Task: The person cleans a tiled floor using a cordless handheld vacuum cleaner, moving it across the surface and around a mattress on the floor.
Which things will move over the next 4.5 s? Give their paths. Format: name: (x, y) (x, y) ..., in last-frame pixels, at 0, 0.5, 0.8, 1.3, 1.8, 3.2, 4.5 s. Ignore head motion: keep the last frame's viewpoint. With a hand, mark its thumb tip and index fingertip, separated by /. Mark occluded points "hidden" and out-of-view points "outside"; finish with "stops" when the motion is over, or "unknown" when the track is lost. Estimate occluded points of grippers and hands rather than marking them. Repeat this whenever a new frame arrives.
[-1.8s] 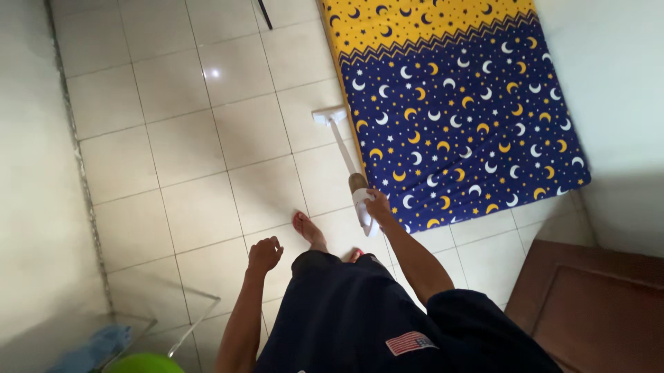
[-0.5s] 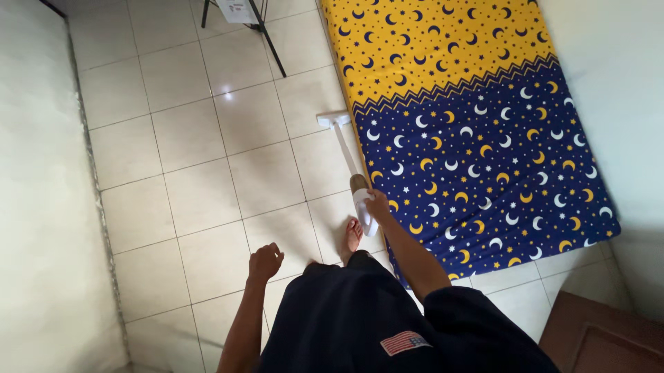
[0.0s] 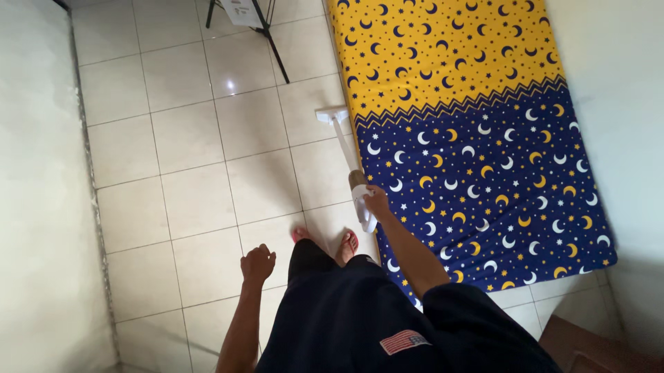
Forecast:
white cordless stick vacuum cleaner: (354, 171) (350, 146) (342, 128) (337, 129) (345, 165) (327, 125) (331, 42)
left hand: (276, 251)/(266, 253) (275, 212)/(261, 212) (271, 194)/(257, 193) (266, 196)/(259, 197) (277, 218)/(271, 216) (255, 167)/(250, 168) (273, 113)/(268, 117)
right hand: (362, 192)/(366, 183) (356, 169)/(360, 160) (348, 151)/(352, 143) (342, 152)/(346, 144) (349, 192)/(355, 182) (331, 148)/(336, 141) (335, 61)/(340, 56)

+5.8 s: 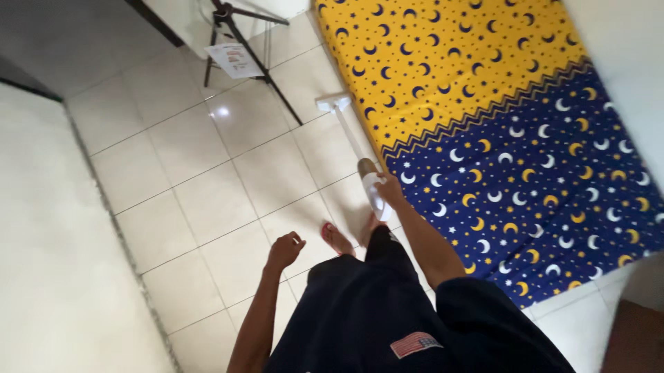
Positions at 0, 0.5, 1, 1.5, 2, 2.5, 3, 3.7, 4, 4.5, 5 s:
white cordless stick vacuum cleaner: (363, 160) (374, 185) (388, 223) (360, 238) (315, 224) (304, 222) (326, 247) (361, 267) (349, 268) (296, 265) (274, 256)
left hand: (306, 241)/(299, 241) (322, 260)/(315, 260) (343, 298)/(337, 298) (324, 305)/(317, 300) (281, 304)/(277, 305) (265, 308)/(261, 308) (276, 312)/(271, 311) (272, 348)/(269, 346) (269, 344)/(264, 340) (234, 340)/(231, 338) (211, 332)/(209, 331)
right hand: (373, 182)/(375, 172) (385, 210)/(387, 198) (409, 248)/(408, 235) (383, 261)/(380, 249) (331, 247)/(331, 235) (316, 245)/(318, 233) (337, 272)/(339, 258) (371, 294)/(373, 280) (359, 293)/(360, 279) (307, 288)/(310, 275) (285, 281)/(288, 267)

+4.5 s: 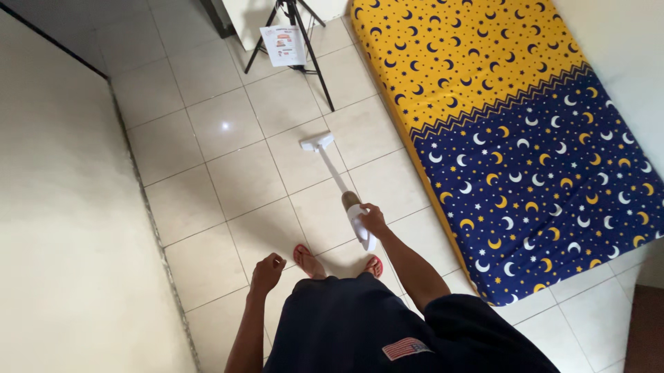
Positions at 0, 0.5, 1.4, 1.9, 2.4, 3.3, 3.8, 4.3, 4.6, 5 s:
white cordless stick vacuum cleaner: (347, 192) (324, 184) (355, 180) (318, 181) (265, 183) (285, 161) (274, 149) (267, 139) (277, 125) (275, 110)
left hand: (286, 259)/(280, 260) (262, 252)/(257, 254) (267, 232)/(263, 233) (254, 227)/(250, 228) (205, 231)/(202, 234) (197, 227)/(195, 228) (201, 206)/(199, 207) (206, 189)/(203, 191) (198, 169)/(196, 170) (177, 159)/(175, 161)
right hand: (357, 213)/(358, 203) (335, 207)/(337, 196) (362, 203)/(365, 193) (328, 206)/(331, 196) (275, 207)/(279, 198) (293, 181)/(297, 173) (282, 172)/(285, 164) (277, 159)/(279, 151) (284, 147)/(288, 139) (277, 129)/(283, 122)

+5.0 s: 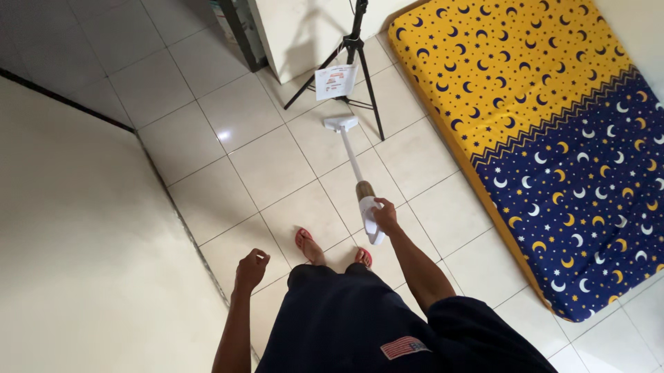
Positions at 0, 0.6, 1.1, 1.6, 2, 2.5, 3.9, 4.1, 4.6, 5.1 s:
white cordless stick vacuum cleaner: (362, 182) (328, 181) (338, 175) (340, 172) (327, 179) (328, 179) (339, 197) (353, 191) (363, 188) (348, 184)
left hand: (270, 255)/(265, 255) (265, 241)/(260, 242) (264, 228)/(259, 228) (269, 235)/(264, 235) (272, 236)/(267, 235) (265, 245)/(260, 244) (287, 271)/(281, 270) (292, 272)/(287, 271) (296, 269)/(290, 269) (332, 236)/(324, 225)
right hand: (370, 205)/(372, 194) (340, 205)/(340, 194) (348, 198)/(350, 188) (348, 194)/(351, 184) (338, 203)/(338, 192) (338, 200)/(340, 190) (354, 219)/(353, 209) (364, 211)/(364, 200) (372, 208)/(376, 199) (348, 217)/(357, 201)

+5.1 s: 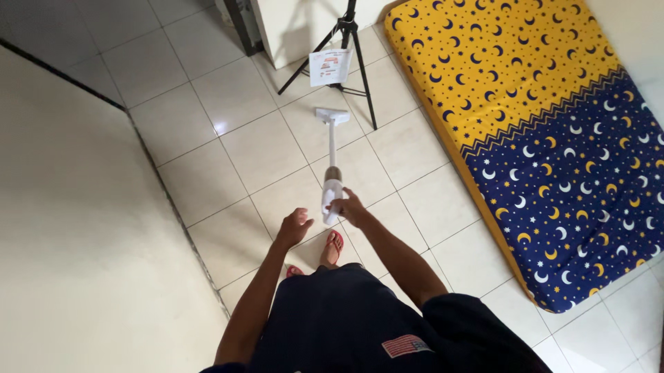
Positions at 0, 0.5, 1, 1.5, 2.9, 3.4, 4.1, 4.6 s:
white cordless stick vacuum cleaner: (333, 168) (322, 165) (310, 170) (271, 194) (257, 187) (257, 192) (269, 183) (267, 202)
left hand: (315, 219)/(308, 209) (325, 203)/(316, 200) (314, 198)/(307, 209) (261, 230)/(257, 234) (241, 217)/(224, 220) (241, 223)/(226, 225) (248, 211)/(232, 210) (246, 232)/(231, 233)
right hand: (332, 201)/(342, 186) (320, 204)/(323, 191) (356, 197)/(356, 188) (366, 202)/(366, 194) (359, 223)/(359, 215) (362, 224)/(362, 219) (360, 245)/(362, 239) (371, 235)/(372, 229)

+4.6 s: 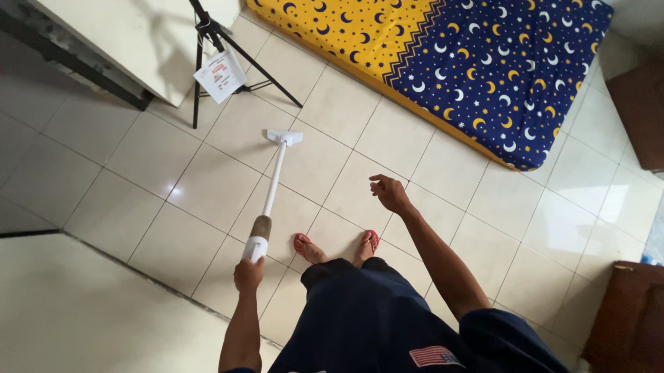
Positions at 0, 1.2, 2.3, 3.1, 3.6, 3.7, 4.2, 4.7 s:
white cordless stick vacuum cleaner: (266, 216) (308, 188) (309, 220) (302, 229) (296, 242) (296, 240) (306, 213) (312, 222)
left hand: (265, 253)/(253, 262) (308, 219)/(293, 228) (309, 257)/(294, 265) (300, 264)/(285, 271) (293, 281)/(278, 290) (294, 276)/(278, 281) (303, 246)/(290, 251) (311, 256)/(297, 263)
right hand: (374, 185)/(371, 179) (421, 187)/(418, 180) (420, 182)/(417, 177) (407, 233)/(405, 228) (398, 225)/(395, 223) (397, 227)/(395, 225) (422, 237)/(420, 234) (432, 243)/(428, 240)

